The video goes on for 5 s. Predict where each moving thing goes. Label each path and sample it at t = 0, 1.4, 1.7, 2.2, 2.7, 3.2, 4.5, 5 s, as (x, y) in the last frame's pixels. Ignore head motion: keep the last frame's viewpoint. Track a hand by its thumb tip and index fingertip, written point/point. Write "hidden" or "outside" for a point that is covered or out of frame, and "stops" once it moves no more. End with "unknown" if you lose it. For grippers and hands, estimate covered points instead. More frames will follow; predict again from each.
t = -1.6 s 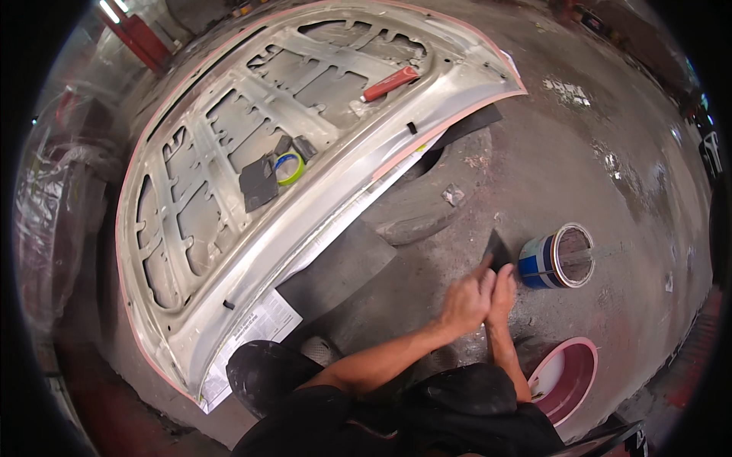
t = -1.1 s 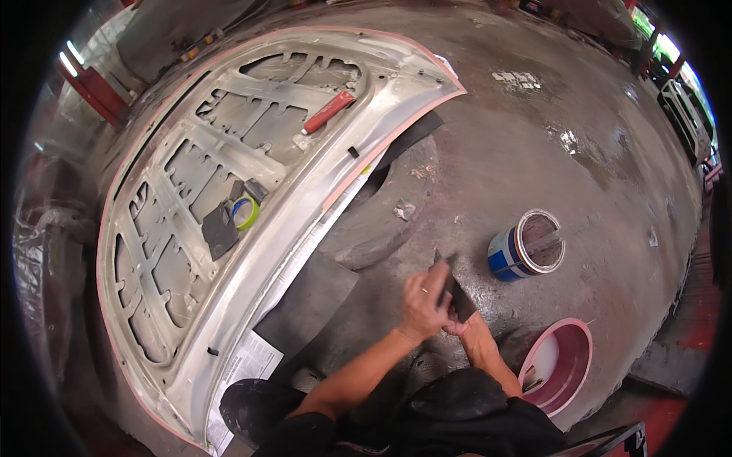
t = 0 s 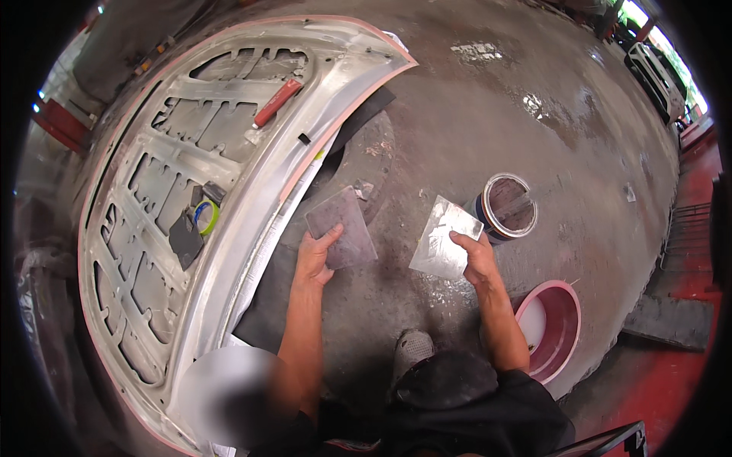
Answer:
dull gray metal putty spreader: (342, 230) (411, 254) (418, 245) (361, 245) (414, 278) (375, 257) (351, 223) (379, 240)
shiny metal putty spreader: (446, 239) (435, 231) (442, 231) (440, 293) (455, 271) (431, 261) (418, 242) (399, 222)
left hand: (347, 229)/(348, 219) (421, 247)/(420, 224) (428, 256)/(420, 233) (389, 244)/(371, 220) (427, 266)/(427, 280) (372, 243)/(379, 234) (352, 220)/(354, 208) (382, 243)/(388, 233)
right hand: (453, 234)/(449, 215) (442, 240)/(430, 231) (455, 240)/(440, 229) (434, 273)/(429, 261) (451, 237)/(442, 215) (441, 282)/(422, 270) (420, 255)/(415, 235) (400, 233)/(407, 208)

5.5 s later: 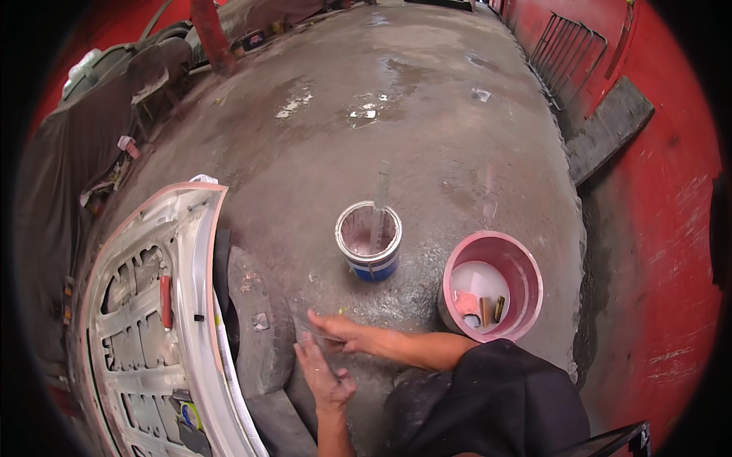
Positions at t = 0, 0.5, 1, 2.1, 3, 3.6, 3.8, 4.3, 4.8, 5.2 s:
dull gray metal putty spreader: (309, 348) (268, 370) (294, 365) (242, 366) (278, 366) (293, 353) (295, 352) (301, 350) (293, 359) (292, 356)
shiny metal putty spreader: (317, 327) (328, 323) (331, 286) (207, 344) (267, 330) (288, 321) (291, 320) (298, 319) (286, 326) (281, 326)
long metal stirring stick: (379, 208) (379, 208) (379, 208) (379, 208) (378, 205) (378, 211) (370, 224) (372, 213) (346, 234) (379, 213)
left hand: (336, 364)/(300, 339) (254, 363)/(271, 358) (288, 361)/(287, 348) (223, 374)/(227, 361) (255, 363)/(263, 356) (273, 350)/(278, 346) (276, 348)/(282, 345) (283, 347)/(290, 343) (274, 357)/(283, 352) (270, 354)/(279, 347)
right hand: (311, 311)/(318, 332) (334, 344)/(330, 324) (331, 282)/(327, 276) (344, 378)/(365, 381) (367, 196)/(377, 198) (370, 220)/(371, 217) (363, 231)/(362, 226) (358, 218)/(364, 223) (338, 244)/(352, 246) (372, 204)/(387, 220)

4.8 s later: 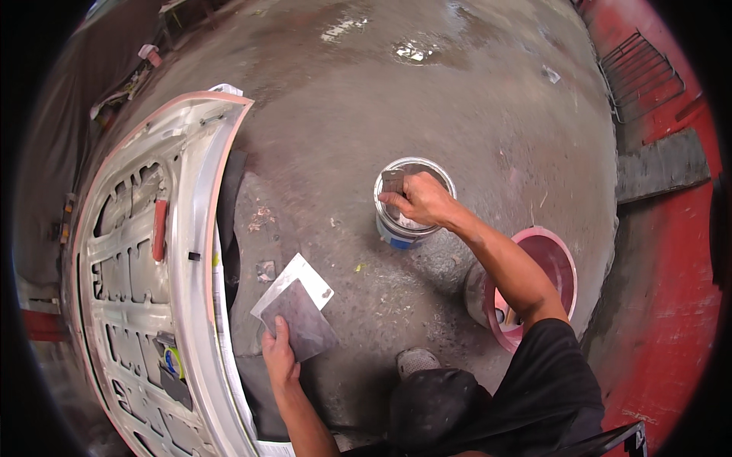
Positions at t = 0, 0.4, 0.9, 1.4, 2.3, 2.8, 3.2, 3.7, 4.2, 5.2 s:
dull gray metal putty spreader: (299, 322) (299, 317) (305, 311) (320, 305) (301, 330) (312, 323) (304, 314) (316, 325) (333, 334) hidden
shiny metal putty spreader: (297, 281) (292, 280) (292, 279) (293, 281) (261, 286) (278, 285) (267, 290) (291, 280) (301, 290) hidden
long metal stirring stick: (395, 185) (438, 169) (498, 162) (510, 140) (410, 254) (412, 259) (413, 313) (493, 163) (446, 191) hidden
left hand: (277, 318)/(288, 310) (274, 312)/(284, 302) (280, 309)/(289, 297) (293, 302)/(305, 294) (267, 320)/(280, 300) (278, 315)/(293, 299) (271, 310)/(285, 294) (283, 316)/(298, 302) (301, 328)/(320, 304) unknown
right hand: (383, 197)/(399, 201) (434, 158)/(444, 180) (542, 136)/(527, 153) (604, 118)/(584, 128) (514, 175)/(475, 187) (527, 193)/(478, 195) (520, 275)/(463, 268) (598, 150)/(565, 148) (485, 173)/(498, 161) (336, 363)/(329, 354)

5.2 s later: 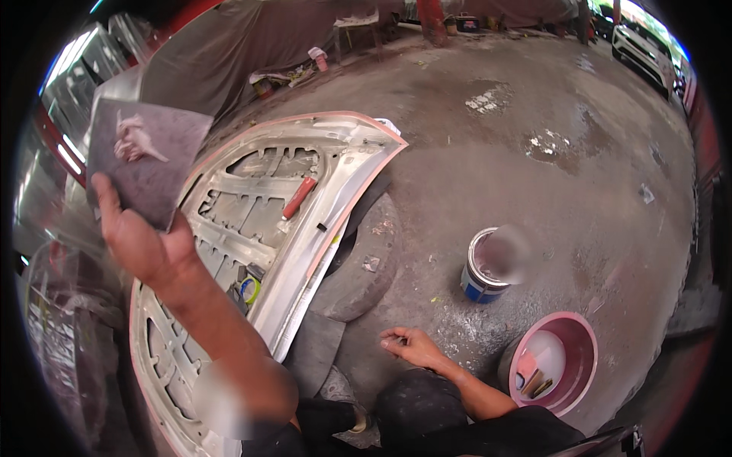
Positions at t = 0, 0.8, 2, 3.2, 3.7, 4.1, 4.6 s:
dull gray metal putty spreader: (146, 160) (258, 133) hidden (181, 185) hidden hidden hidden
shiny metal putty spreader: (120, 94) (236, 114) hidden (156, 186) hidden hidden hidden
left hand: (100, 179)/(112, 158) (240, 134)/(262, 125) (202, 174)/(217, 169) (167, 190)/(185, 186) (186, 174)/(200, 169) (188, 175)/(201, 172) (172, 188)/(184, 187)
right hand: (387, 346)/(385, 339) (395, 266)/(397, 256) (227, 182)/(227, 172) (239, 243)/(235, 234) (247, 229)/(251, 221) (246, 233)/(253, 222) (241, 243)/(240, 232)

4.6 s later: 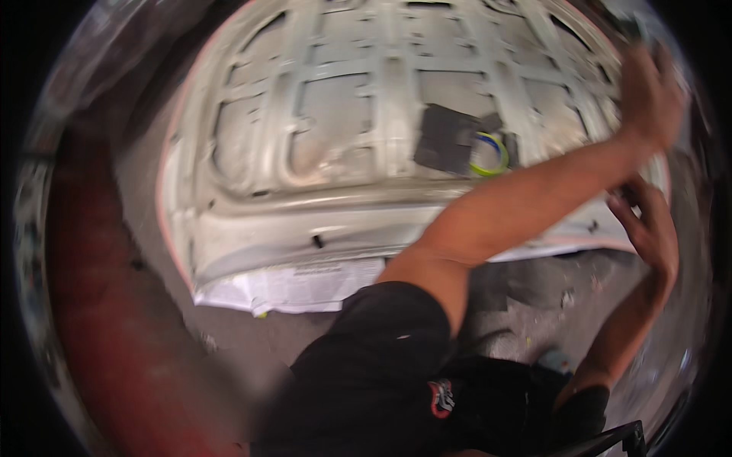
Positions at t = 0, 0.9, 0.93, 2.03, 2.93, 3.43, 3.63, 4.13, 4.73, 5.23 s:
dull gray metal putty spreader: hidden (620, 68) (619, 67) (602, 68) (577, 39) (583, 49) (578, 49) (626, 160) (629, 241) (629, 252)
shiny metal putty spreader: hidden hidden hidden (633, 83) (605, 38) (585, 15) (577, 14) (652, 139) (663, 234) (666, 249)
red hardener tube: (604, 169) (604, 169) (604, 169) (604, 169) (604, 169) (615, 180) (614, 172) (692, 265) (635, 320) (629, 319)
left hand: (659, 50)/(653, 61) (621, 25)/(610, 23) (620, 25)/(610, 23) (592, 29)/(586, 33) (551, 5)/(558, 15) (560, 18)/(562, 30) (555, 19)/(557, 31) (636, 133)/(635, 147) (651, 236)/(639, 240) (653, 258)/(635, 258)
right hand: (613, 200)/(614, 177) (627, 214)/(631, 181) (627, 215)/(631, 181) (583, 274)/(604, 249) (568, 246)/(568, 236) (595, 157)/(601, 162) (598, 158)/(602, 167) (676, 261)/(686, 260) (651, 309)/(648, 298) (649, 298)/(644, 290)

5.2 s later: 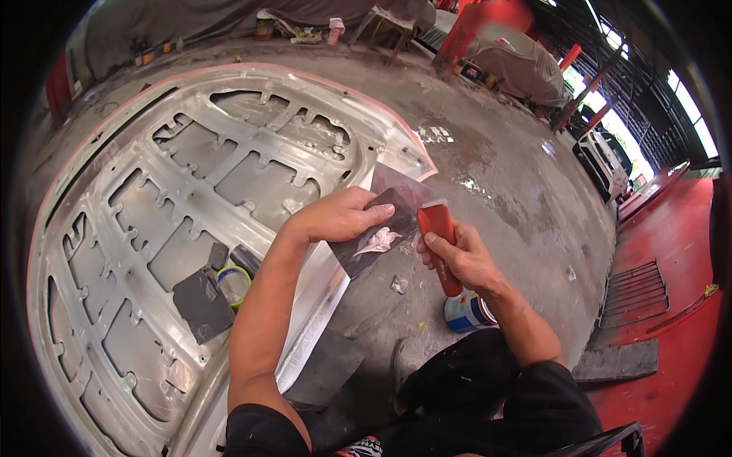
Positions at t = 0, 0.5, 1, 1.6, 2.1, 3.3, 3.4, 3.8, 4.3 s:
dull gray metal putty spreader: (373, 233) (375, 234) (375, 238) (375, 238) (374, 239) (296, 157) (260, 149) (219, 152) (271, 160)
shiny metal putty spreader: (400, 187) (400, 188) (402, 190) (402, 190) (401, 190) (301, 114) (255, 110) (218, 110) (266, 116)
red hardener tube: (441, 247) (441, 246) (435, 245) (435, 242) (432, 240) (400, 195) (376, 184) (326, 169) (319, 171)
left hand: (394, 211)/(386, 225) (397, 213)/(387, 226) (399, 216)/(390, 231) (399, 215)/(391, 229) (402, 215)/(393, 231) (269, 138)/(285, 140) (229, 137)/(243, 137) (190, 149)/(202, 140) (245, 142)/(260, 145)
right hand: (428, 231)/(420, 230) (421, 230)/(418, 238) (413, 232)/(413, 243) (417, 230)/(415, 237) (416, 229)/(412, 235) (420, 174)/(406, 191) (390, 160)/(378, 184) (330, 160)/(331, 161) (345, 167)/(356, 173)

